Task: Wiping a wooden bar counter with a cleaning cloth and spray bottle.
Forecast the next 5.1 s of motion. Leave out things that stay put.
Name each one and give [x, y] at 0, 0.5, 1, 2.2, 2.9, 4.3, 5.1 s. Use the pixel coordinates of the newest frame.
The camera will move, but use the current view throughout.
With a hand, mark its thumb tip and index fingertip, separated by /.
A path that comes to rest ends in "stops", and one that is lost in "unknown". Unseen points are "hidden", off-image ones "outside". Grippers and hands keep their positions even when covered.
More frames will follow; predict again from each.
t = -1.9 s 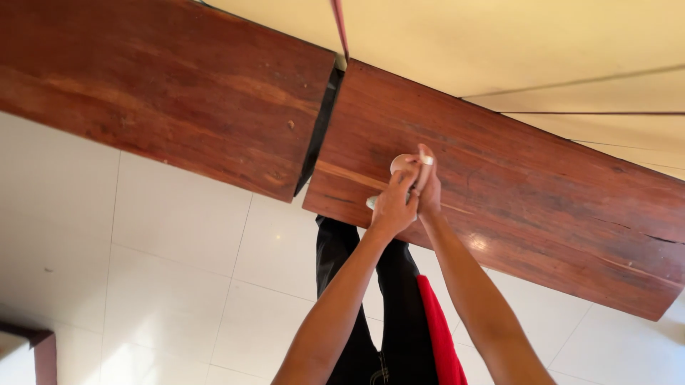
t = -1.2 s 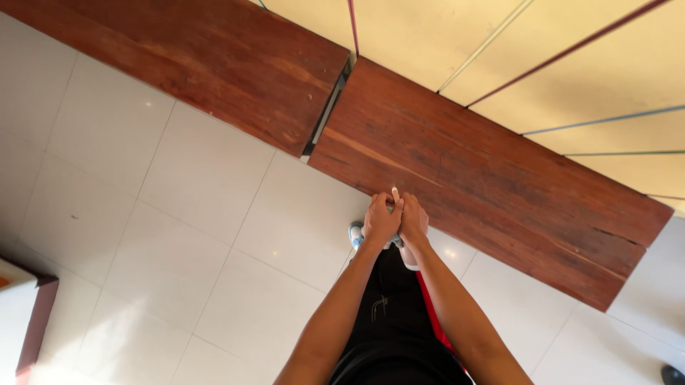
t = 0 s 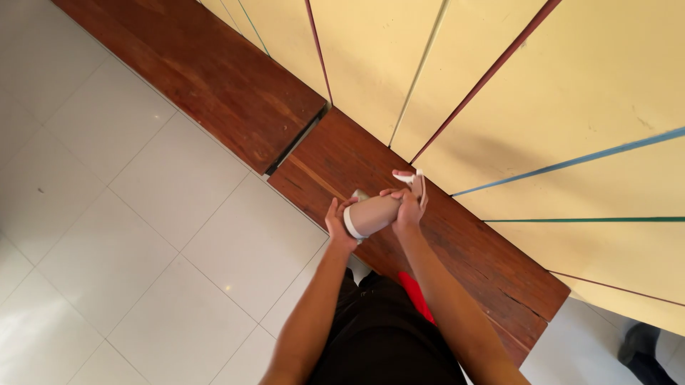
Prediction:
pink spray bottle: [381, 211] [374, 218] [387, 274] [461, 361] [447, 327] [266, 190] [108, 126]
grey-green striped cloth: [359, 198] [360, 250] [361, 275] [463, 334] [441, 327] [249, 236] [64, 165]
left hand: [332, 199]/[355, 200] [354, 213]/[361, 216] [388, 238]/[382, 255] [494, 350]/[475, 347] [471, 333]/[456, 337] [251, 194]/[259, 207] [57, 121]/[72, 132]
right hand: [395, 194]/[400, 177] [375, 196]/[400, 179] [379, 257]/[386, 246] [470, 345]/[475, 341] [453, 327]/[458, 324] [242, 197]/[235, 181] [80, 132]/[61, 110]

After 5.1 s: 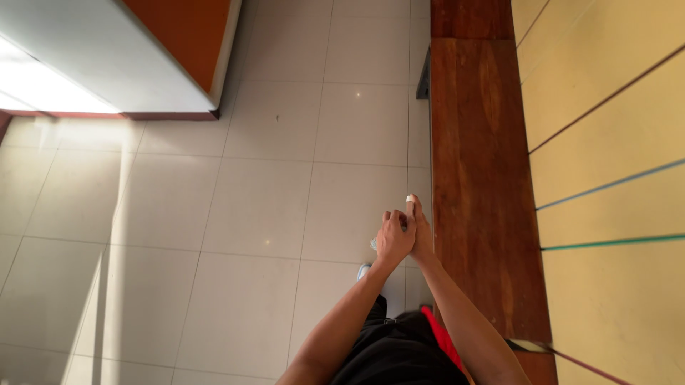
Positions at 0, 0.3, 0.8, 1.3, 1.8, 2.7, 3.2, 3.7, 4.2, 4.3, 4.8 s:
pink spray bottle: [410, 214] [404, 159] [430, 81] [449, 34] [461, 13] stops
grey-green striped cloth: [376, 243] [368, 174] [414, 94] [437, 26] [450, 13] [476, 5] [476, 23] [457, 3] outside outside outside
left hand: [411, 219]/[405, 226] [404, 153]/[399, 163] [430, 58]/[428, 67] [454, 4]/[451, 8] [465, 7]/[464, 5] outside [479, 11]/[478, 16] outside outside outside outside
right hand: [404, 224]/[412, 199] [397, 172]/[407, 143] [420, 92]/[439, 59] [447, 24]/[464, 8] [464, 0]/outside [469, 9]/[479, 13] [476, 36]/[488, 34] [455, 8]/[460, 7] outside outside outside

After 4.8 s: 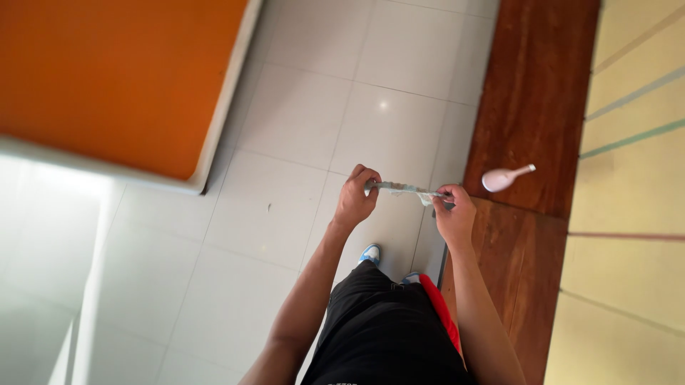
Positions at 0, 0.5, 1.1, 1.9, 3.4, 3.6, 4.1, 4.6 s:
grey-green striped cloth: [408, 191] [408, 205] [501, 203] [506, 225] [475, 248] [500, 271] [523, 292] [453, 313]
left hand: [376, 190]/[380, 184] [376, 212]/[376, 208] [467, 190]/[472, 187] [507, 207]/[523, 200] [469, 243]/[485, 242] [498, 271]/[516, 269] [517, 292]/[536, 286] [442, 312]/[460, 311]
right hand: [430, 199]/[436, 195] [438, 199]/[444, 194] [525, 227]/[533, 225] [496, 249]/[515, 255] [466, 246]/[480, 258] [497, 273]/[510, 287] [517, 295]/[536, 306] [439, 312]/[455, 326]

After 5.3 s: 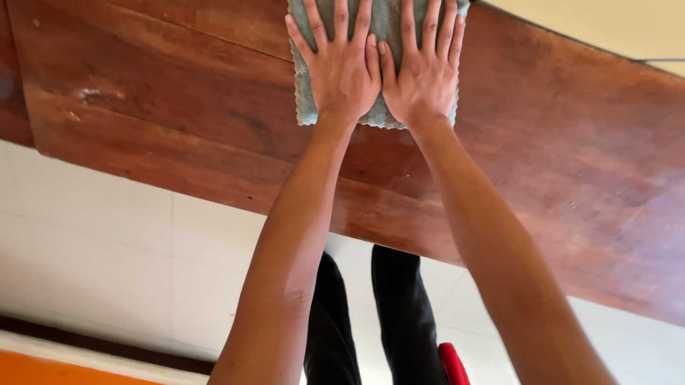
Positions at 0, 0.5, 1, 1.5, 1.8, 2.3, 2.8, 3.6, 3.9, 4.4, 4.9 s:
grey-green striped cloth: [380, 53] [422, 187] [470, 188] [517, 96] [523, 149] [545, 235] [618, 145] [645, 258] [650, 256] outside outside
left hand: [373, 36]/outside [417, 199]/[407, 167] [467, 193]/[481, 165] [533, 90]/[543, 47] [524, 164]/[514, 129] [545, 253]/[556, 230] [623, 139]/[648, 106] [633, 277]/[652, 257] [646, 265]/[670, 246] outside outside
right hand: [381, 43]/outside [425, 195]/[453, 163] [471, 190]/[513, 167] [535, 87]/[569, 45] [532, 153]/[565, 114] [544, 250]/[562, 230] [633, 147]/[669, 108] [637, 282]/[664, 261] [640, 259]/[680, 240] outside outside

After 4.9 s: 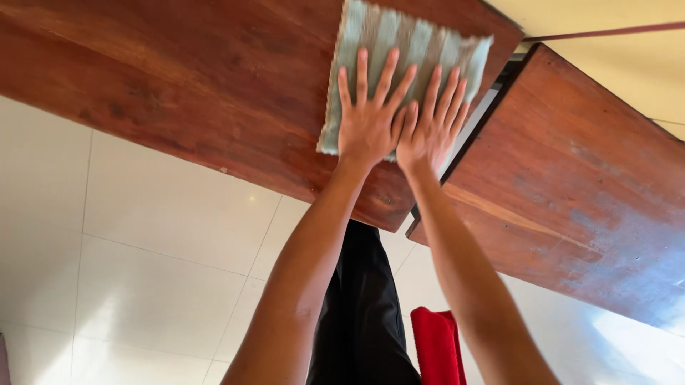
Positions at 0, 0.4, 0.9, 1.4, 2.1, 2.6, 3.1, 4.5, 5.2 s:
grey-green striped cloth: [401, 86] [383, 173] [448, 204] [471, 189] [521, 143] [473, 327] outside outside outside
left hand: [411, 107]/[413, 66] [392, 203]/[398, 178] [450, 235]/[460, 210] [468, 199]/[487, 177] [515, 163]/[517, 130] [452, 335]/[462, 329] outside outside outside
right hand: [416, 104]/[438, 71] [393, 205]/[392, 195] [455, 240]/[464, 226] [467, 202]/[491, 183] [518, 156]/[536, 127] [475, 330]/[480, 327] outside outside outside

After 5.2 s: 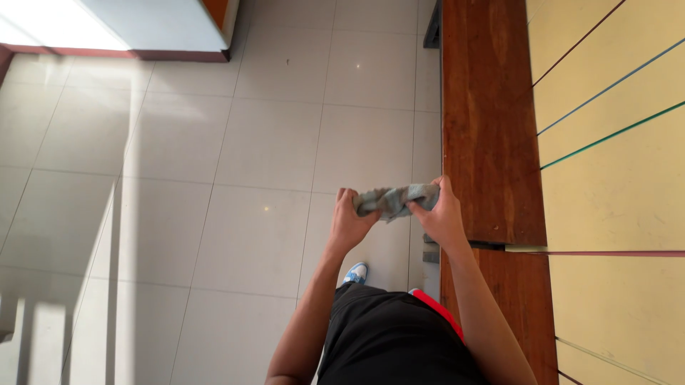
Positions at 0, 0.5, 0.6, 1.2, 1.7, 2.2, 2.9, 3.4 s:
grey-green striped cloth: [396, 200] [413, 198] [414, 211] [392, 197] [344, 196] [322, 190] [331, 193] [409, 213]
left hand: [377, 210]/[359, 207] [396, 204]/[399, 226] [406, 201]/[404, 230] [372, 187]/[378, 221] [348, 192]/[349, 221] [336, 190]/[348, 206] [334, 190]/[349, 201] [401, 214]/[399, 229]
right hand: [407, 203]/[428, 190] [430, 205]/[440, 207] [421, 211]/[430, 213] [399, 200]/[412, 202] [351, 189]/[359, 199] [333, 200]/[333, 189] [332, 207]/[332, 196] [438, 241]/[439, 234]

